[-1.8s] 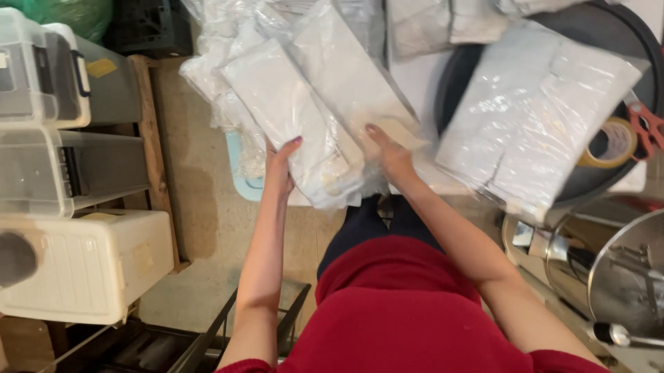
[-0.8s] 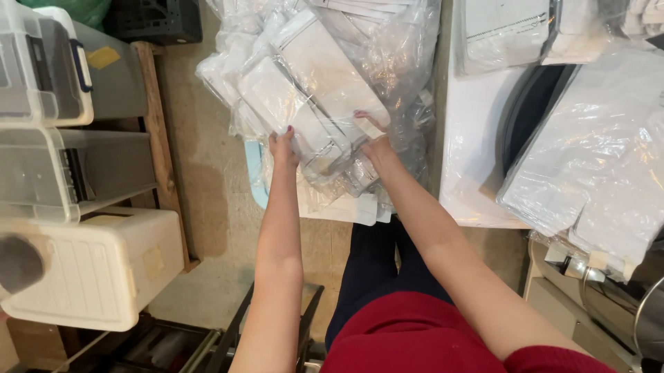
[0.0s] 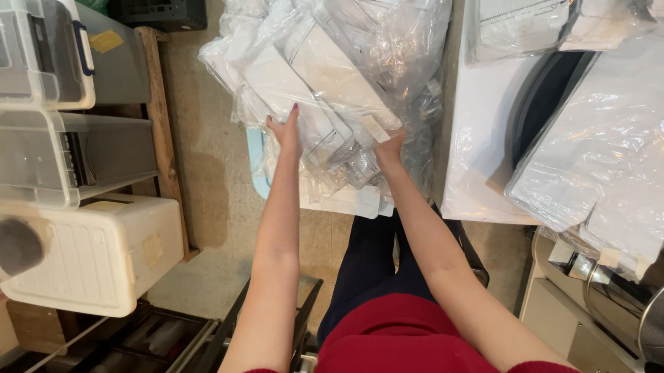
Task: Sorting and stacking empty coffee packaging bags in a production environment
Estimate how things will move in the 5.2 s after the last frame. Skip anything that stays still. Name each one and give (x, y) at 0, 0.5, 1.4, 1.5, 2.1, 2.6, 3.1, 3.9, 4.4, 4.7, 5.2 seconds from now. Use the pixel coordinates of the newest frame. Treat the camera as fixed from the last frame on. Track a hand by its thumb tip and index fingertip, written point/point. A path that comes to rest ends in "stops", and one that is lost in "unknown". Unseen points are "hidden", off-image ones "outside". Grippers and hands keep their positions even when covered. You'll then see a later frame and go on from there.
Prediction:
clear plastic pack of white coffee bags: (314, 91) (314, 92) (316, 105) (312, 109) (304, 104) stops
thick stack of white coffee bags: (340, 81) (344, 87) (378, 133) (379, 136) (387, 190) (367, 237) outside outside outside outside outside
left hand: (300, 103)/(271, 114) (350, 164)/(334, 114) (341, 157)/(316, 129) (355, 169)/(338, 160) (380, 169)/(404, 170) (384, 233)/(396, 228) (636, 221)/(636, 146) outside outside outside outside
right hand: (371, 119)/(383, 110) (362, 123)/(382, 107) (396, 179)/(414, 169) (398, 180)/(415, 170) (407, 247)/(426, 220) (492, 263)/(474, 267) outside outside outside outside outside

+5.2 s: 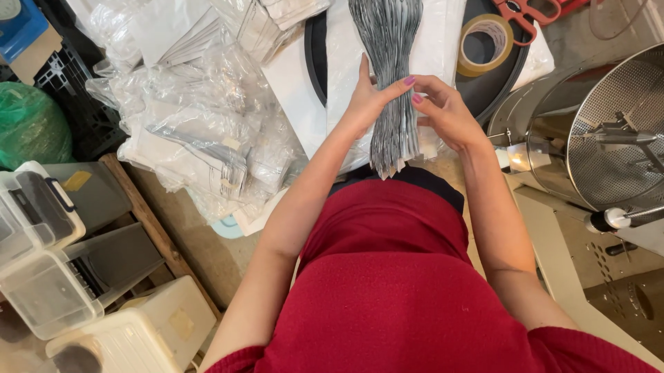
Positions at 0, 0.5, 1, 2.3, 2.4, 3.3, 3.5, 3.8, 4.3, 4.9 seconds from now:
right hand: (412, 96)/(406, 85) (431, 105)/(438, 70) (397, 116)/(429, 87) (419, 118)/(417, 87) (422, 118)/(427, 79) (400, 126)/(408, 100) (405, 125)/(411, 98) (421, 118)/(417, 89) (401, 121)/(409, 109) (418, 115)/(415, 103)

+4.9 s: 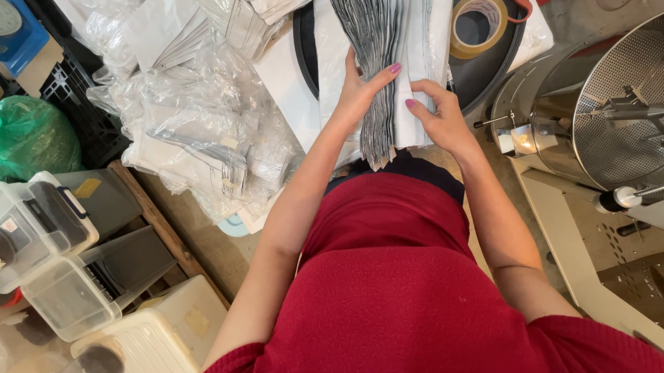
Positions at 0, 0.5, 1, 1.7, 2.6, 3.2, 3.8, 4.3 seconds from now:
left hand: (396, 67)/(351, 48) (393, 66)/(350, 48) (391, 65)/(350, 47) (392, 67)/(350, 49) (389, 64)/(351, 47) (391, 65)/(351, 48) (391, 68)/(350, 48) (361, 78)/(328, 42)
right hand: (410, 101)/(407, 89) (408, 95)/(419, 83) (410, 101)/(410, 82) (414, 105)/(404, 75) (416, 106)/(407, 78) (412, 98)/(405, 68) (409, 104)/(407, 63) (413, 75)/(432, 32)

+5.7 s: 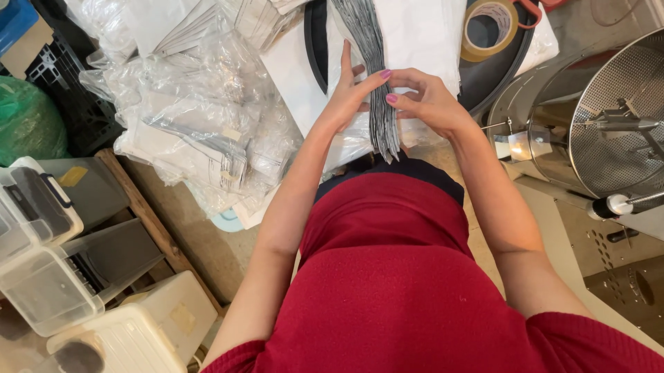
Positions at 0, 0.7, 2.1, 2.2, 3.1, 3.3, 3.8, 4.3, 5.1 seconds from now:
left hand: (385, 71)/(347, 40) (380, 73)/(346, 42) (377, 75)/(344, 42) stops
right hand: (388, 96)/(382, 76) (409, 94)/(390, 79) (401, 97)/(383, 81) (385, 101)/(380, 80) (411, 93)/(397, 72) (414, 100)/(391, 74) (383, 110)/(384, 82) (393, 106)/(382, 93) (393, 108)/(384, 96)

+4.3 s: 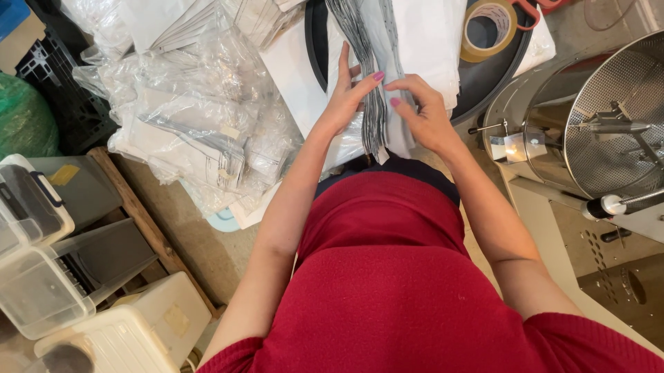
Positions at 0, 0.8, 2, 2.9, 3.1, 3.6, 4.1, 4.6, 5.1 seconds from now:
right hand: (397, 102)/(386, 90) (397, 105)/(388, 92) (377, 111)/(385, 95) (378, 108)/(389, 93) (383, 108)/(389, 93) (385, 107)/(388, 92) (392, 106)/(391, 89) (374, 109)/(382, 93) (380, 108)/(386, 91)

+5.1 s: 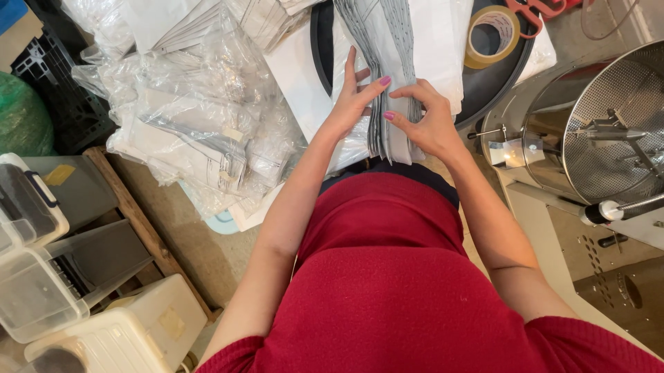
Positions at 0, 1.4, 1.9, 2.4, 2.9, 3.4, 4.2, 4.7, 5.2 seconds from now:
thick stack of white coffee bags: (394, 73) (393, 58) (392, 63) (400, 48) (408, 31) (386, 34) (377, 139) (539, 183) (424, 204)
thin stack of white coffee bags: hidden (177, 124) (189, 126) (200, 125) stops
left hand: (385, 77)/(353, 46) (179, 136)/(155, 129) (186, 133)/(165, 133) (368, 74)/(360, 71) (405, 33)/(374, 26) (370, 38)/(377, 36) (338, 100)/(360, 107) (386, 138)/(394, 131) (394, 103)/(391, 111)
right hand: (387, 113)/(392, 96) (398, 67)/(432, 59) (395, 56)/(421, 52) (411, 54)/(424, 54) (420, 37)/(436, 32) (391, 64)/(403, 53) (393, 131)/(357, 128) (562, 159)/(598, 137) (429, 214)/(428, 192)

